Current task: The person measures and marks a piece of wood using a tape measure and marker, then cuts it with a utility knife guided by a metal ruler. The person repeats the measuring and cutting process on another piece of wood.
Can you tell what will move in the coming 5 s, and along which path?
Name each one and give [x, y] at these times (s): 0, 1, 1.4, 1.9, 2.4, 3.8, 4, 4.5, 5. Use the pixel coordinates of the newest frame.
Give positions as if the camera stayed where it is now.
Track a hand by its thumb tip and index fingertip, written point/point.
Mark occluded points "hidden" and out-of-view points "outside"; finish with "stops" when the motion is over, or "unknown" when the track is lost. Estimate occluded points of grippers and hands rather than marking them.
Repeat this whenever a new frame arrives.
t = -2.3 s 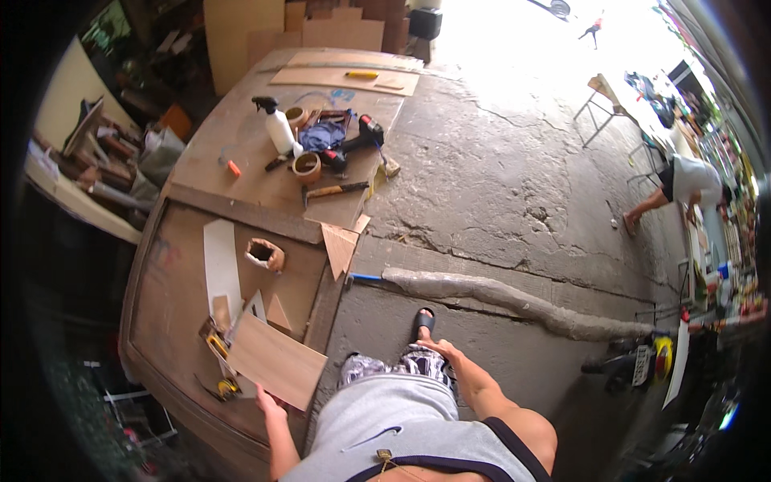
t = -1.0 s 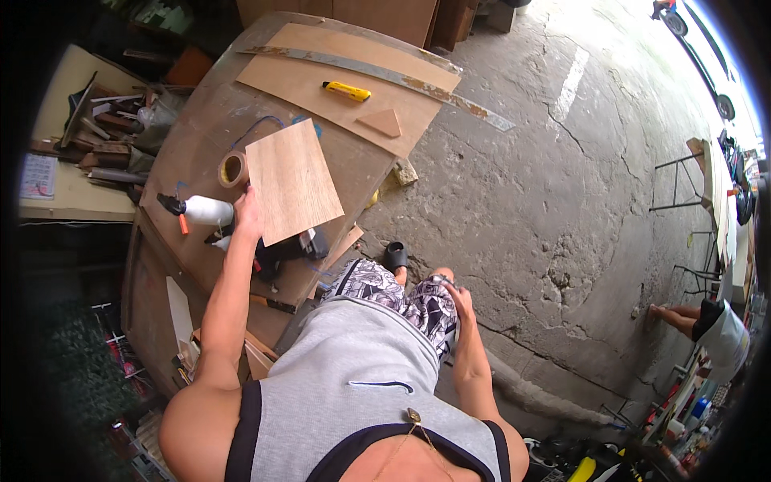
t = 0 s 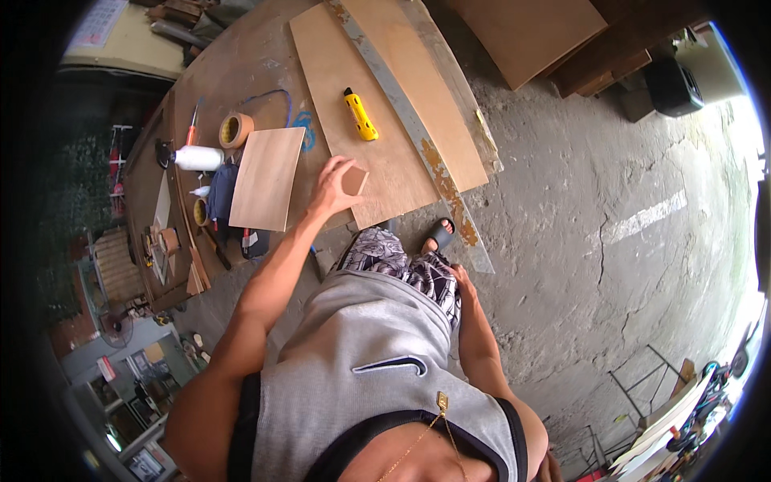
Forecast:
small rectangular plywood panel: [266, 178] [266, 178] [266, 178] [266, 178] [267, 176] [315, 164] [315, 159] [329, 153] [375, 154]
triangular wood scrap: [354, 181] hidden hidden [313, 190] stops
yellow utility knife: [360, 114] [360, 114] [357, 109] [262, 144] [226, 199] [252, 208] [249, 198] [272, 196] [331, 192]
long rusty metal ruler: [407, 117] [407, 117] [407, 117] [407, 117] [407, 117] [407, 117] [407, 117] [407, 117] [410, 135]
left hand: [358, 199]/[353, 161] [356, 161]/[341, 131] [368, 116]/[343, 96] [268, 151]/[272, 146] [241, 196]/[227, 203] [262, 200]/[255, 201] [261, 190]/[253, 191] [286, 190]/[277, 189] [354, 193]/[343, 191]
right hand: [441, 267]/[441, 265] [448, 275]/[444, 271] [446, 281]/[443, 270] [448, 272]/[445, 267] [448, 269]/[445, 265] [395, 285]/[404, 277] [376, 286]/[392, 276] [427, 242]/[440, 235] [435, 216]/[454, 191]

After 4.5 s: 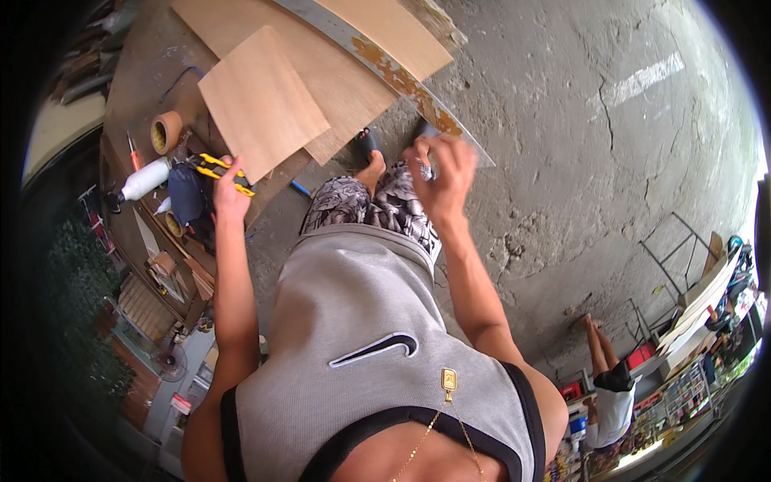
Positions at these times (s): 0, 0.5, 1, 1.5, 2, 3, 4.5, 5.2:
small rectangular plywood panel: [263, 102] [312, 79] [319, 71] stops
yellow utility knife: [225, 175] [281, 141] [330, 87] [392, 27] stops
long rusty metal ruler: [379, 61] [340, 42] [294, 58] [345, 78] [322, 86] [324, 86] stops
left hand: [237, 160]/[228, 164] [306, 130]/[293, 134] [324, 83]/[338, 99] [302, 22]/[265, 29] [300, 31]/[265, 35] [292, 30]/[263, 40] stops
right hand: [405, 156]/[417, 143] [404, 122]/[417, 87] [345, 120]/[344, 96] [399, 60]/[405, 32] [371, 157]/[377, 120] [367, 152]/[379, 126] stops

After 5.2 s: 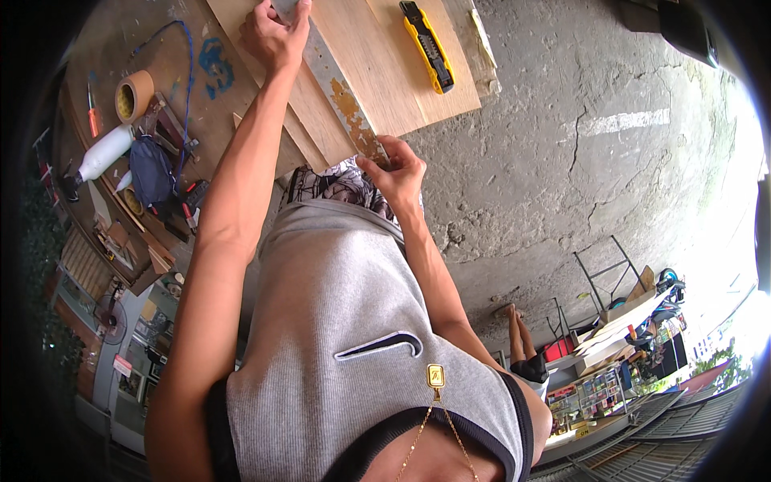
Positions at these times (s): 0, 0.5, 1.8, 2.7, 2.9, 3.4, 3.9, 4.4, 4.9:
yellow utility knife: [428, 47] [428, 47] [428, 35] [368, 29] [360, 32] [343, 33] [331, 27] [388, 146] [338, 29]
long rusty metal ruler: [337, 90] [337, 89] [351, 103] [348, 93] [349, 93] [351, 95] stops
left hand: [307, 4]/[271, 6] [302, 6]/[271, 4] [336, 99]/[307, 32] [337, 99]/[308, 35] [337, 96]/[313, 43] [339, 96]/[328, 48] [342, 99]/[316, 35] stops
right hand: [363, 161]/[378, 141] [363, 160]/[378, 141] [431, 55]/[447, 37] [354, 17]/[358, 26] [347, 24]/[354, 21] [336, 32]/[333, 3] [334, 34]/[327, 17] [400, 165]/[395, 131] [341, 40]/[338, 9]

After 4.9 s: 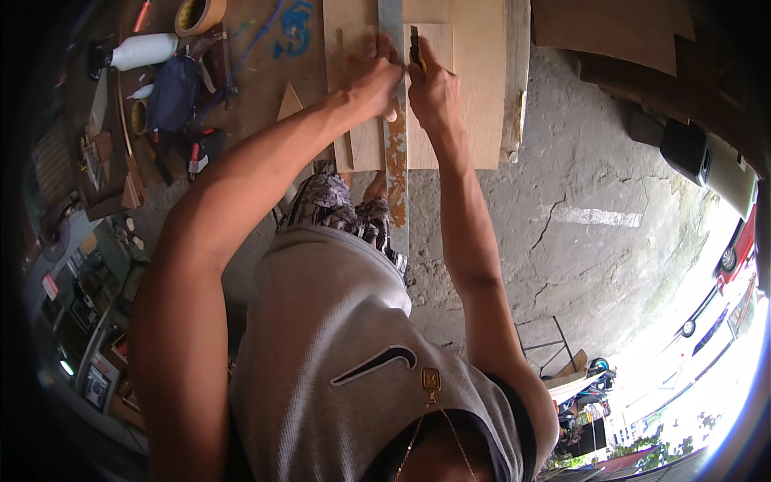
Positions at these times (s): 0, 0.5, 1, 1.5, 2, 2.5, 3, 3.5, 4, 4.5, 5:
yellow utility knife: [417, 58] [412, 47] [413, 201] [415, 51] [406, 79] [427, 105] [418, 58] [414, 203] [412, 50] [413, 177] [417, 51]
right hand: [414, 68]/[424, 41] [410, 48]/[407, 32] [418, 214]/[421, 183] [414, 60]/[420, 34] [411, 105]/[415, 76] [427, 125]/[434, 96] [414, 48]/[412, 35] [422, 210]/[426, 178] [411, 54]/[414, 31] [419, 209]/[424, 168] [416, 56]/[423, 30]

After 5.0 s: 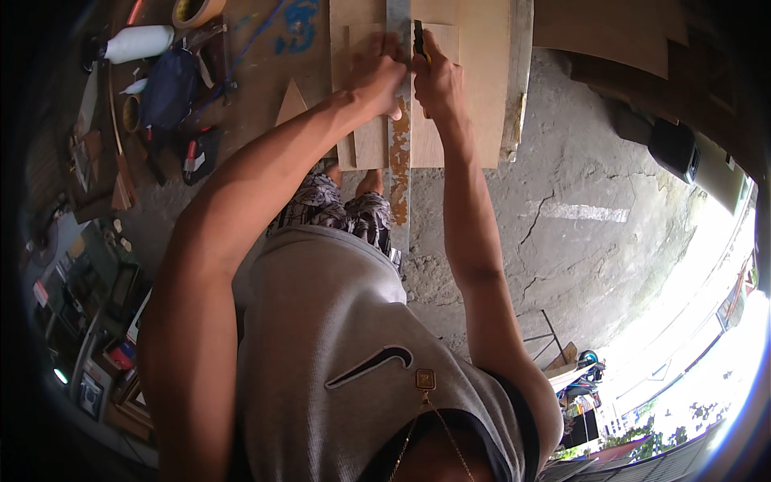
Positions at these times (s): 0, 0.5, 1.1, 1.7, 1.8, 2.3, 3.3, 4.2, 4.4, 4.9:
yellow utility knife: [420, 51] [413, 82] [426, 189] [426, 93] [424, 89] [425, 77] [423, 112] [430, 83] stops
long rusty metal ruler: [400, 122] [399, 122] [415, 120] [444, 51] stops
left hand: [389, 112]/[397, 57] [390, 109]/[394, 46] [403, 82]/[391, 30] [386, 49]/[386, 29] [387, 50]/[387, 30] [387, 54]/[386, 27] [390, 47]/[394, 29] [391, 52]/[396, 27] stops
right hand: [420, 56]/[427, 30] [418, 105]/[418, 80] [427, 186]/[448, 164] [424, 69]/[438, 64] [422, 61]/[436, 56] [405, 49]/[426, 49] [410, 80]/[423, 78] [413, 53]/[431, 51] [411, 53]/[431, 50] [410, 47]/[425, 54]

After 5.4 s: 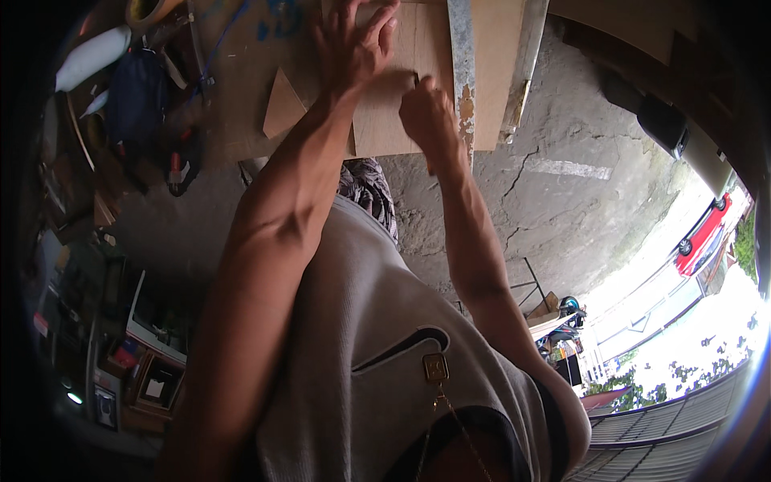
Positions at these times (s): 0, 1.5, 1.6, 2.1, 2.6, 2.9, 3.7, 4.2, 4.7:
small rectangular plywood panel: [396, 82] [396, 82] [396, 82] [396, 82] [387, 83] [380, 81] [360, 60] [274, 37] [250, 39]
yellow utility knife: [423, 118] [435, 65] [437, 63] [416, 146] [417, 239] [385, 229] [445, 85] [439, 80] [451, 108]
narrow plywood strip: hidden hidden hidden hidden [434, 94] [434, 94] [434, 94] [434, 94] [423, 70]
left hand: [390, 25]/[394, 4] [394, 25]/[391, 8] [395, 23]/[392, 8] [392, 18]/[392, 2] [402, 22]/[397, 1] [404, 38]/outside [394, 117]/[342, 97] [285, 77]/[251, 65] [426, 124]/[400, 121]
right hand: [414, 93]/[424, 95] [417, 16]/[427, 25] [420, 17]/[422, 35] [412, 149]/[419, 146] [412, 219]/[420, 212] [390, 220]/[406, 205] [422, 103]/[450, 82] [421, 95]/[442, 80] [438, 127]/[459, 108]

